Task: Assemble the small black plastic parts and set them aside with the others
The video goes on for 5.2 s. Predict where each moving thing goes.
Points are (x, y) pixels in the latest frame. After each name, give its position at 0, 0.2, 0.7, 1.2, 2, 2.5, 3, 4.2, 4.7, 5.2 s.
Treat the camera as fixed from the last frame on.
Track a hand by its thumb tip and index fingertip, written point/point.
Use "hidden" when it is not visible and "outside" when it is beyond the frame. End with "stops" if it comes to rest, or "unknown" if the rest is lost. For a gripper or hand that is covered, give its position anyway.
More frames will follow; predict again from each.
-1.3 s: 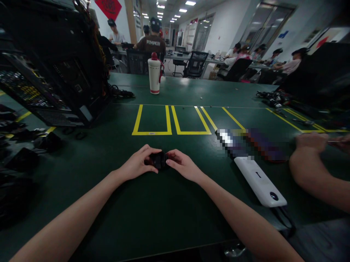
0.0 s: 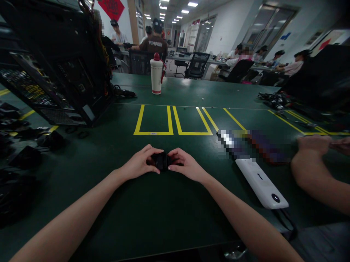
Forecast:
small black plastic part assembly: (161, 161) (161, 161) (161, 161) (161, 161) (161, 162) (156, 152) stops
left hand: (158, 171)/(163, 152) (158, 172)/(163, 152) (159, 172)/(163, 153) (158, 172)/(163, 152) (157, 171)/(163, 152) (153, 161)/(158, 143) (153, 159)/(154, 150) (158, 158)/(157, 149) stops
right hand: (170, 167)/(169, 157) (171, 162)/(169, 156) (170, 166)/(169, 157) (171, 166)/(169, 156) (170, 169)/(168, 156) (164, 152)/(162, 147) (164, 154)/(161, 146) (163, 152)/(162, 147) (164, 152)/(162, 148) (165, 153)/(164, 148)

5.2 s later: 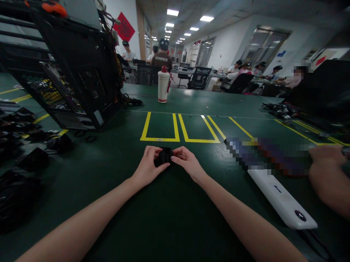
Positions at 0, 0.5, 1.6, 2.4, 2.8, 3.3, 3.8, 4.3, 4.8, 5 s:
small black plastic part assembly: (165, 156) (167, 157) (167, 161) (168, 162) stops
left hand: (166, 164)/(164, 152) (162, 163)/(168, 147) (164, 163)/(165, 154) (172, 173)/(164, 164) (170, 171)/(169, 158) (173, 171)/(165, 158) stops
right hand: (174, 158)/(173, 154) (175, 158)/(174, 151) (178, 163)/(174, 155) (176, 162)/(173, 154) (176, 155)/(174, 159) (175, 162)/(173, 157) (176, 166)/(174, 155) (178, 165)/(176, 158) (176, 169)/(175, 158) (177, 164)/(174, 156)

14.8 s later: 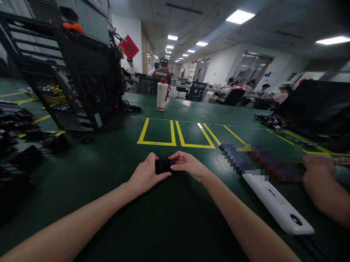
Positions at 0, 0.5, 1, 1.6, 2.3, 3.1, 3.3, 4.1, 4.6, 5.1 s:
left hand: (168, 174)/(160, 162) (169, 174)/(160, 162) (169, 174)/(160, 162) (169, 174)/(160, 162) (169, 174)/(160, 162) (169, 173)/(162, 165) (169, 174)/(163, 163) (173, 174)/(163, 155) (172, 174)/(162, 157) (171, 175)/(162, 159)

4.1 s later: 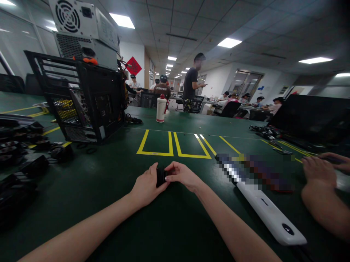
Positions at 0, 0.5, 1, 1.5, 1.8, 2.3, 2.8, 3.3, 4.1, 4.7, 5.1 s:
right hand: (167, 179)/(166, 170) (166, 174)/(164, 171) (166, 178)/(166, 169) (165, 181)/(166, 171) (166, 174)/(165, 169) (167, 172)/(164, 168) (165, 178)/(165, 169) (165, 181)/(165, 170) (167, 171)/(165, 173) stops

